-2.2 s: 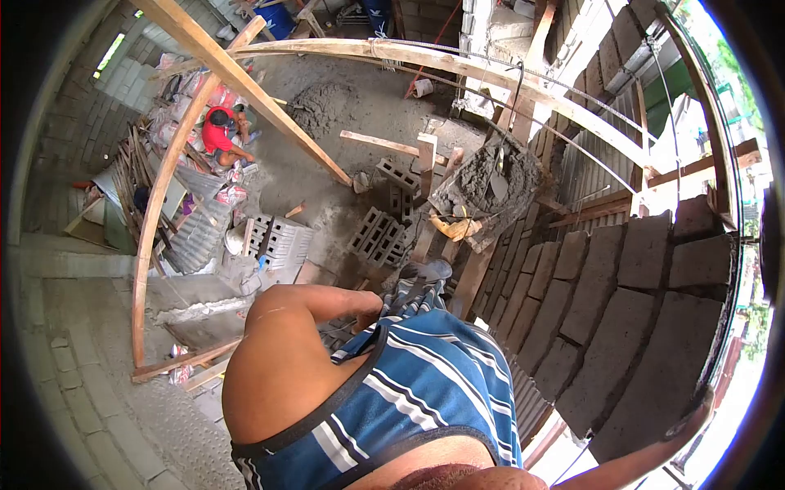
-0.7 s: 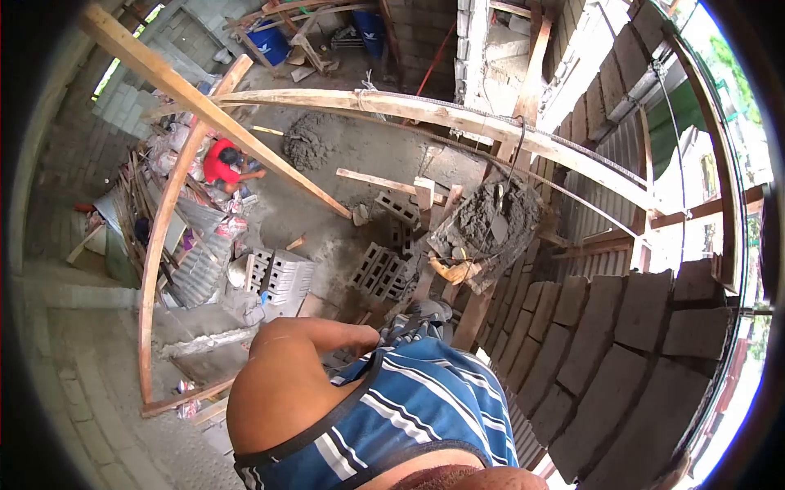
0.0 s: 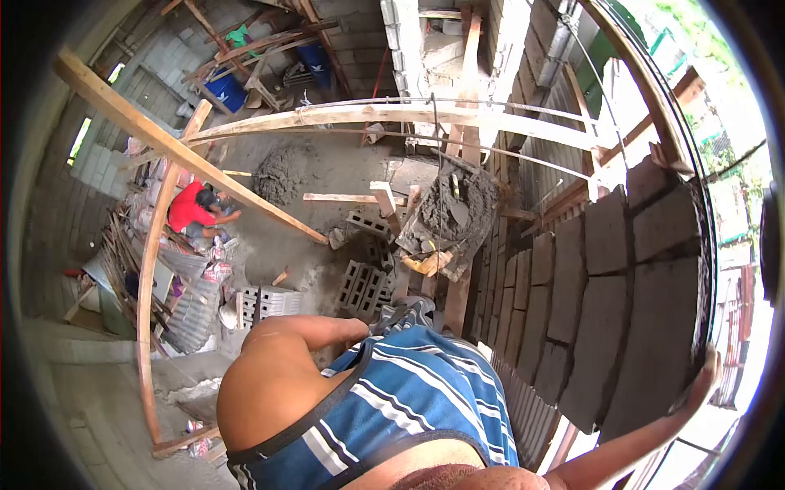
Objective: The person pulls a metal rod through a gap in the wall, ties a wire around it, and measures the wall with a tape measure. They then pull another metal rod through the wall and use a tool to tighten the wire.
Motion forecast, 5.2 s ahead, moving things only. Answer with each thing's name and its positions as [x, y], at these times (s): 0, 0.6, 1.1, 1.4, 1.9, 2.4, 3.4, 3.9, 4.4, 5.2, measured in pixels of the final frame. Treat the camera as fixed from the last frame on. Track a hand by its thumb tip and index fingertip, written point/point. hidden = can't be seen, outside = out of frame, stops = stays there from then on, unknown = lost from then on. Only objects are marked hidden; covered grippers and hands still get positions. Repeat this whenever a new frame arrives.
left hand: [366, 347]/[365, 341] [361, 320]/[361, 317] [396, 275]/[392, 270] [379, 276]/[377, 273] [376, 279]/[377, 275] [388, 275]/[384, 272] [378, 272]/[377, 271] [350, 246]/[342, 248] [282, 234]/[285, 235] [271, 259]/[268, 262]

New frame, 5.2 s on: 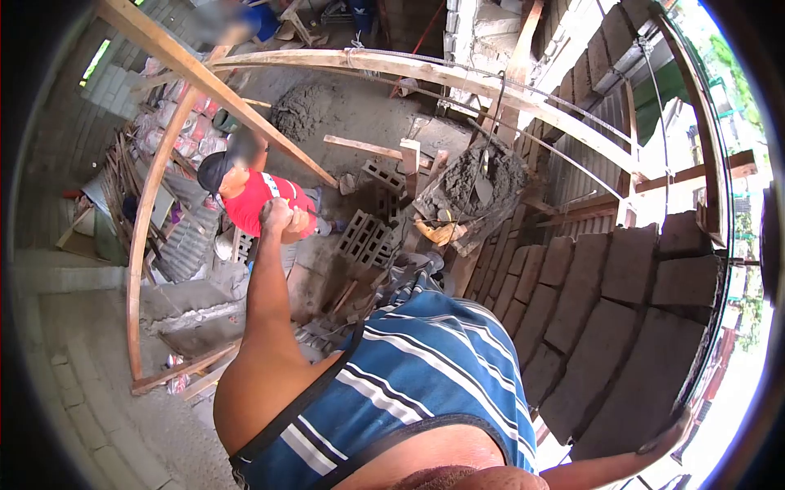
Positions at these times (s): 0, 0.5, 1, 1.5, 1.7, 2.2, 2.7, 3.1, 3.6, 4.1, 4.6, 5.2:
rebar hook tool with loop handle: hidden [688, 435] [621, 401] [619, 274] [618, 272] [635, 288] [633, 281] [657, 295] [641, 311] [619, 316] [602, 325] [593, 326]
bundle of looped tie wires: hidden [350, 156] [481, 170] [571, 277] [572, 290] [577, 297] [576, 283] [560, 277] [490, 187] [436, 102] [436, 52] [448, 37]
single folded tie wire: hidden hidden hidden hidden hidden hidden [616, 252] [632, 261] [619, 284] [593, 297] [578, 310] [555, 315]
left hand: [286, 205]/[283, 208] [334, 120]/[335, 130] [459, 101]/[470, 118] [615, 226]/[605, 235] [619, 249]/[609, 252] [613, 269]/[608, 269] [616, 263]/[611, 267] [603, 270]/[595, 271] [520, 174]/[528, 151] [454, 67]/[463, 60] [440, 15]/[442, 15] [444, 3]/outside
right hand: [688, 407]/[686, 401] [690, 424]/[691, 416] [619, 380]/[606, 377] [593, 280]/[584, 272] [588, 280]/[579, 275] [608, 280]/[598, 277] [603, 275]/[600, 272] [632, 279]/[629, 276] [618, 300]/[616, 299] [592, 310]/[590, 309] [581, 317]/[578, 317] [567, 323]/[564, 324]

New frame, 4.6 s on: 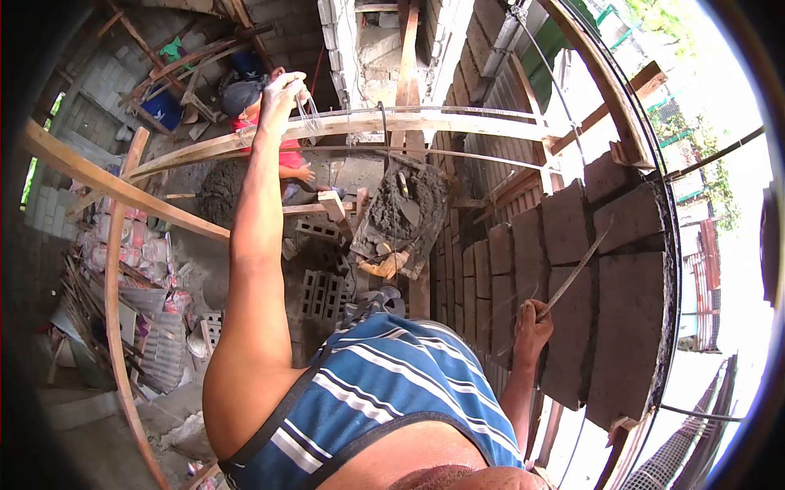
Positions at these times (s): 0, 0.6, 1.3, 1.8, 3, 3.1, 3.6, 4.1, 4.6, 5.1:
rebar hook tool with loop handle: [554, 298] [548, 301] [543, 298] [529, 238] [535, 299] [535, 302] [527, 311] [520, 314] stops
bundle of looped tie wires: [308, 113] [316, 93] [360, 174] [530, 275] [317, 147] [317, 146] [312, 136] [316, 138] [316, 134] [320, 130]
single folded tie wire: [525, 294] [506, 306] hidden hidden hidden hidden hidden hidden hidden hidden
left hand: [301, 77]/[304, 74] [303, 61]/[306, 56] [357, 138]/[361, 138] [520, 238]/[521, 245] [314, 124]/[312, 122] [312, 122]/[310, 121] [310, 116]/[309, 114] [313, 111]/[313, 110] [311, 108]/[312, 108] [314, 104]/[312, 101]
right hand: [530, 300]/[528, 300] [520, 309]/[518, 311] [518, 308]/[514, 310] [517, 264]/[508, 268] [522, 310]/[516, 315] [522, 314]/[516, 318] [516, 320]/[511, 324] [510, 324]/[503, 329] stops

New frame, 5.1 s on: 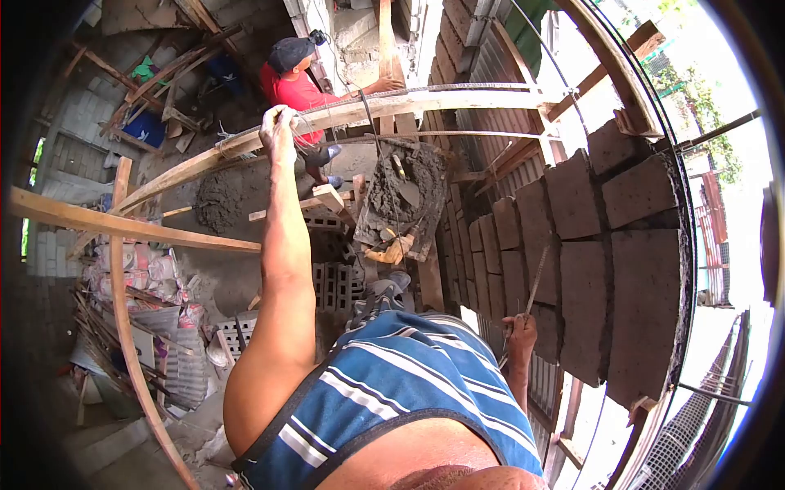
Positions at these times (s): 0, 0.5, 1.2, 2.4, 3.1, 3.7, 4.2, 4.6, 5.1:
rebar hook tool with loop handle: [531, 301] [530, 306] [525, 310] [531, 282] [569, 251] [563, 248] [562, 254] [571, 268] [566, 270]
bundle of looped tie wires: [299, 131] [305, 131] [305, 147] hidden [336, 160] stops
single folded tie wire: hidden hidden hidden hidden [553, 267] [550, 253] [554, 250] [556, 255] [553, 262]
left hand: [289, 105]/[286, 102] [289, 108]/[288, 103] [290, 120]/[291, 114] [334, 134]/[326, 133] [558, 252]/[559, 255] [567, 264]/[565, 263] [569, 235]/[566, 240] [570, 247]/[571, 245] [561, 236]/[564, 235]
right hand: [521, 312]/[513, 317] [521, 315]/[514, 321] [515, 319]/[509, 324] [526, 308]/[520, 313] [556, 280]/[545, 280] [547, 282]/[542, 289] [553, 286]/[548, 298] [559, 284]/[550, 297] [556, 288]/[545, 302]

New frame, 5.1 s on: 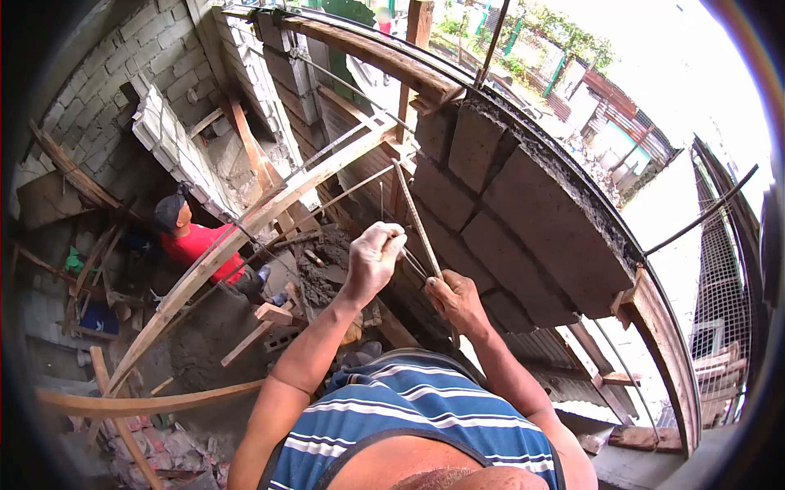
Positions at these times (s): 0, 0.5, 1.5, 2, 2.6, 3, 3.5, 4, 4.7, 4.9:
rebar hook tool with loop handle: [432, 257] [438, 244] [480, 293] [491, 303] [490, 303] [511, 285] [574, 232] [565, 167] [527, 183] [506, 185]
single folded tie wire: [412, 260] [428, 241] [442, 107] [469, 101] [471, 94] [457, 94] [469, 85] [469, 90] [480, 91] [477, 91]
left hand: [403, 236]/[403, 234] [428, 258]/[436, 256] [421, 87]/[423, 95] [472, 64]/[466, 74] [481, 56]/[474, 66] [460, 58]/[450, 65] [471, 75]/[466, 75] [461, 90]/[463, 84] [461, 96]/[459, 89] [459, 92]/[456, 92]
right hand: [431, 277]/[434, 293] [433, 265]/[430, 277] [478, 307]/[472, 316] [487, 318]/[481, 326] [489, 316]/[484, 325] [512, 309]/[508, 318] [565, 255]/[557, 263] [566, 166]/[553, 166] [530, 180]/[514, 172] [507, 184]/[492, 177]

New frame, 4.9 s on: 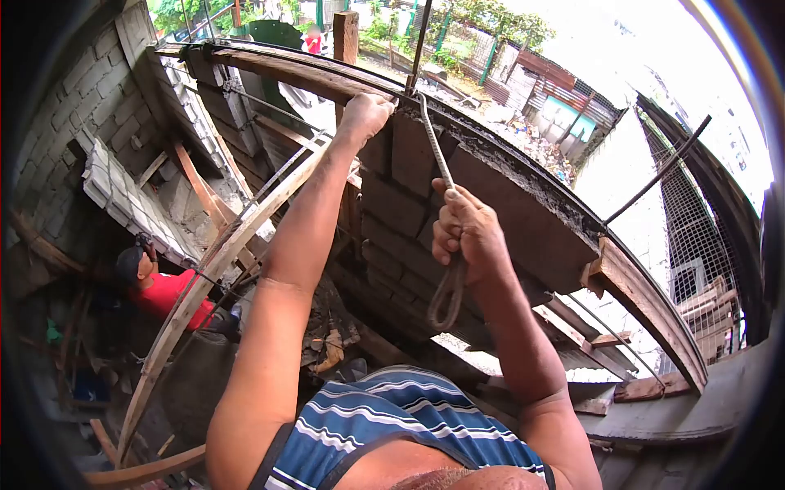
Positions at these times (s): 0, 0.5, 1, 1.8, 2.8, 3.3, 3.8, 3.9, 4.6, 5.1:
rebar hook tool with loop handle: [449, 190] [417, 202] [427, 204] [464, 194] [401, 202] [393, 201] [384, 205] [381, 195] [400, 188] [400, 190]
left hand: [391, 103]/[388, 102] [398, 93]/[394, 98] [394, 100]/[395, 104] [397, 102]/[391, 108] [411, 87]/[398, 103] [413, 87]/[415, 125] [417, 99]/[411, 121] [418, 98]/[410, 119] [419, 98]/[406, 116] [384, 107]/[385, 120]
right hand: [450, 190]/[435, 185] [417, 206]/[404, 201] [433, 202]/[410, 201] [467, 196]/[448, 200] [414, 199]/[393, 185] [405, 195]/[383, 192] [388, 201]/[369, 225] [388, 193]/[369, 219] [407, 178]/[402, 209] [408, 179]/[407, 210]

